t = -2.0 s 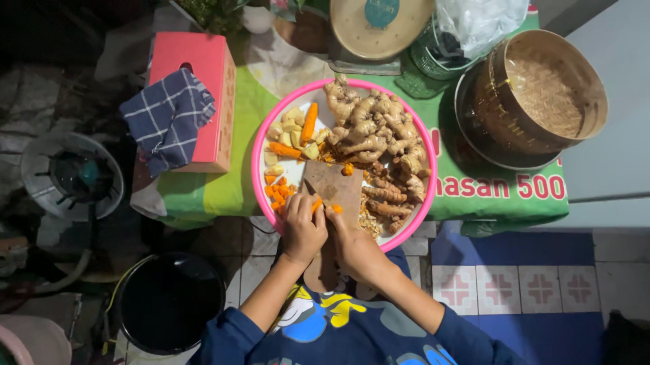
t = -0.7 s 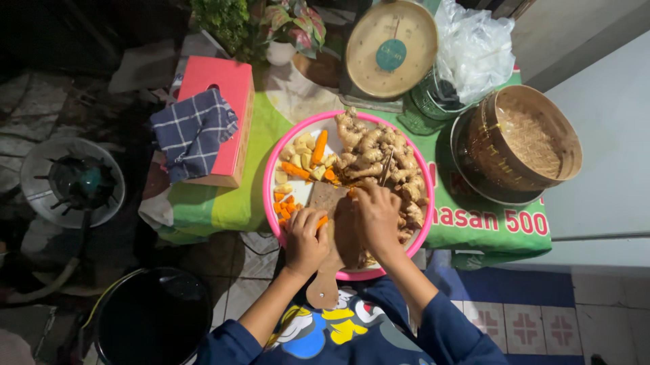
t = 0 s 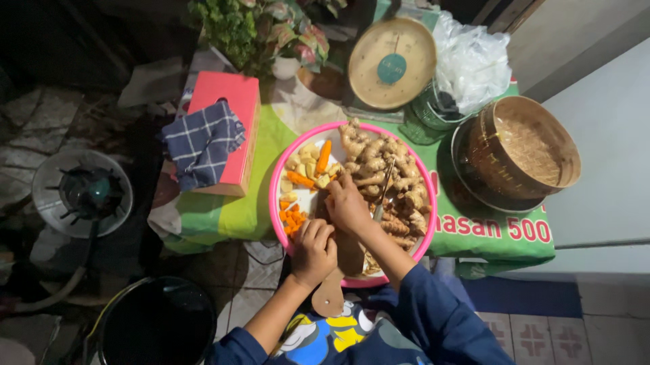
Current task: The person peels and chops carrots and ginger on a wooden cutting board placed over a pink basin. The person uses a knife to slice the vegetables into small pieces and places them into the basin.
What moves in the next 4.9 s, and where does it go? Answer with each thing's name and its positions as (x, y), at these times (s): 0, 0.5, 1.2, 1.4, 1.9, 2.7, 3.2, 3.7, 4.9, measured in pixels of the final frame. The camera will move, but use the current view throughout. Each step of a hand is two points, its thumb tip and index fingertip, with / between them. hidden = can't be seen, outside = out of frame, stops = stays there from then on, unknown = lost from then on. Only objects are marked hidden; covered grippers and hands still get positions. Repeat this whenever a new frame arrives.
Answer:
kitchen knife: (384, 193) (384, 193) (384, 193) (384, 193) (384, 193) (398, 244) (404, 240) (403, 237) (390, 218)
left hand: (330, 238)/(331, 229) (331, 243)/(332, 238) (332, 246)/(335, 235) (332, 252)/(340, 238) (335, 241)/(339, 231) (336, 240)/(337, 230) stops
right hand: (328, 197)/(330, 187) (307, 206)/(300, 197) (297, 194)/(289, 185) (300, 225)/(294, 222) (361, 211)/(363, 194) (369, 250)/(366, 234) (368, 283)/(362, 249) (368, 295)/(361, 253) (347, 270)/(348, 230)

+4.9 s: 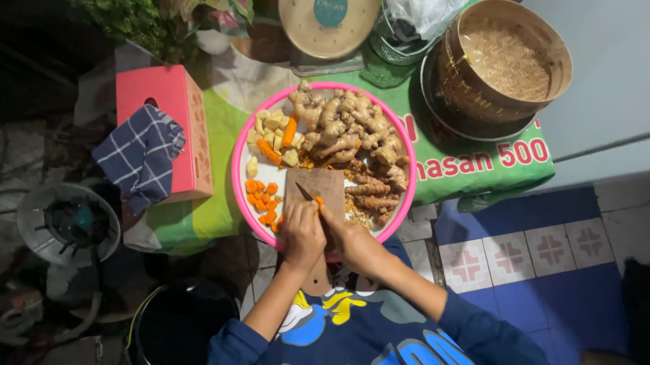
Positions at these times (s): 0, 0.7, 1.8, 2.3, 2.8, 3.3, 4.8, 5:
kitchen knife: (312, 201) (332, 214) (326, 224) (306, 206) (323, 218) (320, 227) (307, 224) (303, 224)
left hand: (314, 212)/(315, 206) (312, 217)/(309, 203) (310, 216)/(310, 211) (312, 215)/(310, 210) (306, 219)/(303, 212) (306, 221)/(305, 216) stops
right hand: (332, 243)/(322, 205) (349, 230)/(337, 213) (357, 262)/(337, 228) (334, 259)/(322, 213) (347, 244)/(335, 215) (347, 258)/(331, 227) (346, 261)/(327, 228) (342, 261)/(325, 229)

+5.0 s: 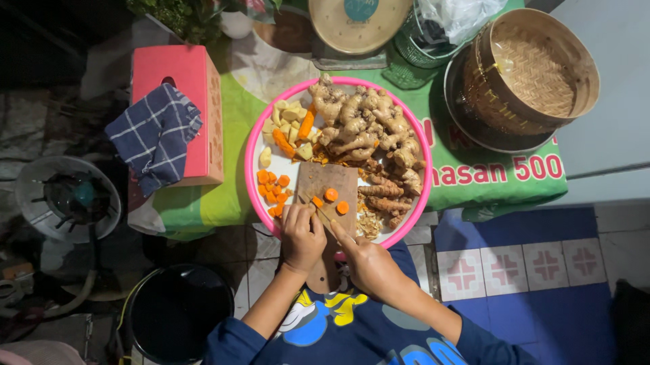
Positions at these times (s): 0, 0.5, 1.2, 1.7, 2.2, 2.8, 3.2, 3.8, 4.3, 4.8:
kitchen knife: (325, 217) (325, 222) (314, 205) (336, 226) (350, 209) (346, 218) (351, 213) stops
round orange root slice: hidden hidden (332, 207) (332, 207) (332, 207) (324, 207) (285, 198) hidden hidden hidden
left hand: (313, 214)/(314, 210) (312, 213)/(313, 209) (317, 213)/(317, 210) (316, 215)/(315, 206) (335, 224)/(321, 193) (327, 212)/(326, 195) (288, 204)/(282, 190) (289, 207)/(284, 191) (333, 220)/(333, 203) (324, 211)/(326, 201)
right hand: (348, 256)/(334, 223) (346, 261)/(332, 223) (341, 255)/(329, 213) (350, 251)/(344, 218) (366, 243)/(366, 220) (357, 245)/(356, 222) (369, 233)/(361, 226) stops

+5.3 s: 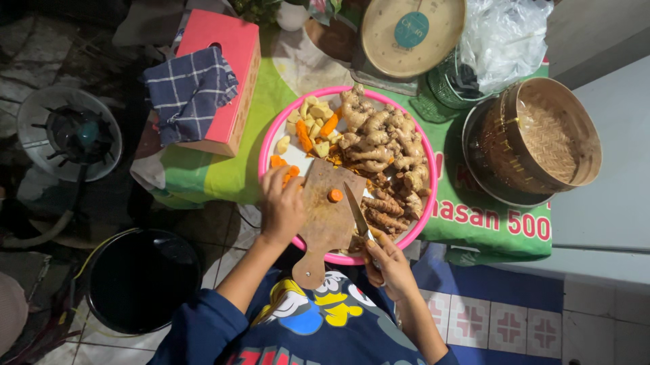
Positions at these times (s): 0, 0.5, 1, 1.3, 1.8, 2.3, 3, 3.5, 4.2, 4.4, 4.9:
kitchen knife: (360, 217) (360, 218) (360, 218) (361, 218) (361, 219) (360, 221) (359, 226) (375, 223) (356, 225) (354, 225) (365, 225)
wooden cutting board: (327, 210) (327, 210) (327, 210) (327, 210) (327, 210) (327, 210) (327, 210) (363, 209) (331, 211) stops
round orange root slice: (334, 196) (332, 198) (302, 177) (304, 178) hidden hidden hidden hidden hidden hidden hidden
left hand: (298, 191)/(300, 179) (332, 216)/(342, 200) (302, 193)/(308, 180) (305, 189)/(304, 167) (293, 186)/(297, 172) (293, 181)/(300, 171) (295, 214)/(299, 207) (331, 207)/(337, 205) (291, 209)/(300, 208) (291, 197)/(297, 194) (320, 204)/(317, 193)
right hand: (370, 243)/(363, 233) (371, 243)/(364, 232) (372, 243)/(364, 234) (373, 243)/(366, 235) (372, 243)/(365, 233) (372, 245)/(364, 234) (365, 248)/(357, 244) (367, 253)/(363, 238) (348, 251)/(347, 250) (347, 252)/(347, 249) (360, 247)/(353, 248)

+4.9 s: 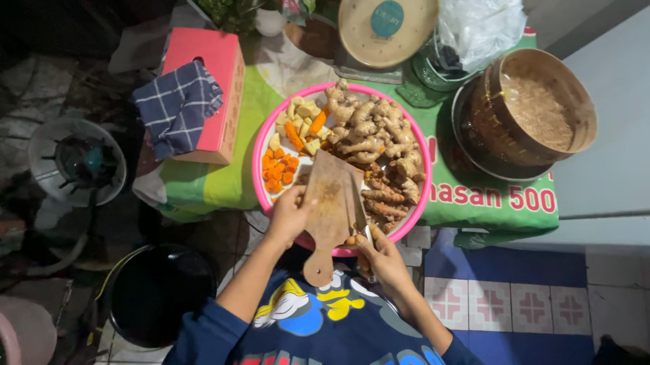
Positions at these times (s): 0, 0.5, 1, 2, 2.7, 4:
kitchen knife: (361, 214) (385, 155) (396, 183) (396, 183) (396, 183) (342, 192)
wooden cutting board: (331, 205) (268, 171) (269, 174) (274, 182) (279, 184) (327, 199)
left hand: (315, 200)/(312, 189) (241, 172)/(243, 158) (243, 175)/(243, 162) (247, 181)/(247, 168) (252, 183)/(251, 171) (314, 195)/(309, 192)
right hand: (358, 236)/(352, 239) (395, 183)/(399, 161) (353, 207)/(338, 192) (336, 172)/(329, 155) (314, 208)/(308, 188) (332, 205)/(328, 202)

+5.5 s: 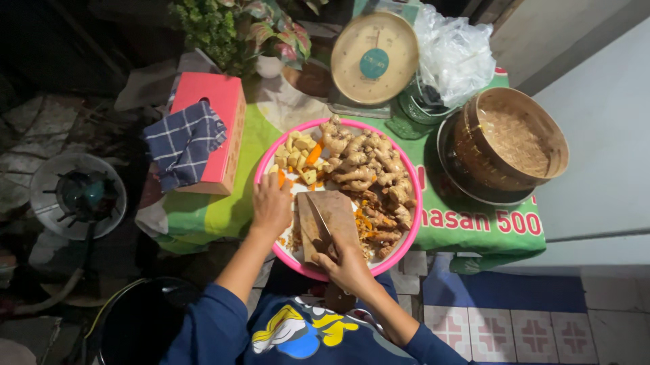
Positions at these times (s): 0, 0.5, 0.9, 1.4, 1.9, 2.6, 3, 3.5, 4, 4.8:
kitchen knife: (325, 229) (362, 219) (351, 232) (349, 238) (346, 237) (336, 219) (348, 227) (343, 235) (342, 236) (324, 217)
long peeled orange root: (281, 177) (343, 219) (353, 211) (351, 212) (351, 212) (352, 211) (349, 211) (345, 211) (344, 210) (339, 211)
left hand: (289, 196)/(287, 183) (326, 230)/(329, 215) (329, 226)/(331, 214) (327, 228)/(330, 218) (329, 232)/(330, 221) (328, 232)/(332, 215) (322, 228)/(321, 225) (323, 230)/(323, 223) stops
right hand: (317, 257)/(323, 240) (360, 249)/(364, 218) (363, 268)/(358, 233) (362, 274)/(356, 240) (358, 275)/(352, 241) (354, 261)/(347, 228) (357, 269)/(356, 234) (356, 273)/(351, 238) (358, 282)/(351, 241) (340, 261)/(336, 229)

